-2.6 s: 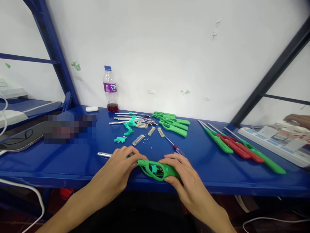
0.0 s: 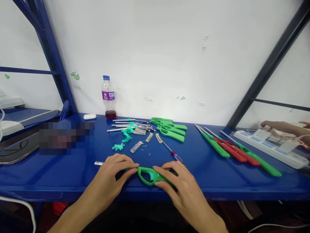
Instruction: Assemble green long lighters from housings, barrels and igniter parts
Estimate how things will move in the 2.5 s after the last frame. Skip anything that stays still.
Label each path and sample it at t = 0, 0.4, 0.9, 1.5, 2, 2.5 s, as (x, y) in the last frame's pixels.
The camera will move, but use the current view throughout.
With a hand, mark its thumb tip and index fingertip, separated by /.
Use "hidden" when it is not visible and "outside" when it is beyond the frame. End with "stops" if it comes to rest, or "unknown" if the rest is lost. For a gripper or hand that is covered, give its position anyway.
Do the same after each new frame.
green lighter body with metal barrel: (139, 173) (139, 175) (138, 175) (138, 178) (137, 182) (138, 189)
green lighter housing half: (157, 176) (157, 177) (158, 181) (157, 185) (156, 192) (159, 201)
left hand: (136, 168)/(140, 168) (134, 168)/(138, 164) (130, 169)/(131, 169) (133, 175)/(142, 172) (128, 175)/(146, 171) (128, 184)/(144, 181)
right hand: (159, 180)/(152, 170) (161, 178)/(153, 169) (158, 185)/(154, 173) (155, 194)/(154, 176) (154, 202)/(154, 179) unknown

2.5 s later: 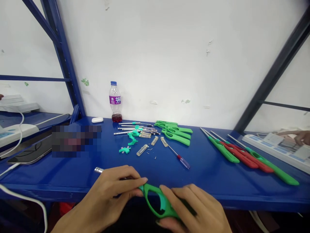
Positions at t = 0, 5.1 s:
green lighter body with metal barrel: (146, 192) (158, 194)
green lighter housing half: (167, 205) (183, 203)
left hand: (136, 186)/(152, 184) (148, 194)/(151, 187)

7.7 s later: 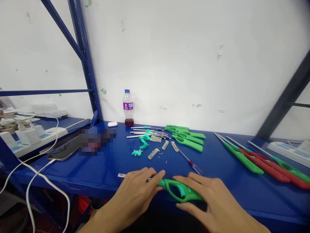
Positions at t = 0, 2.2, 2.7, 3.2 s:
green lighter body with metal barrel: (166, 185) hidden hidden (178, 197)
green lighter housing half: (188, 193) hidden hidden (207, 219)

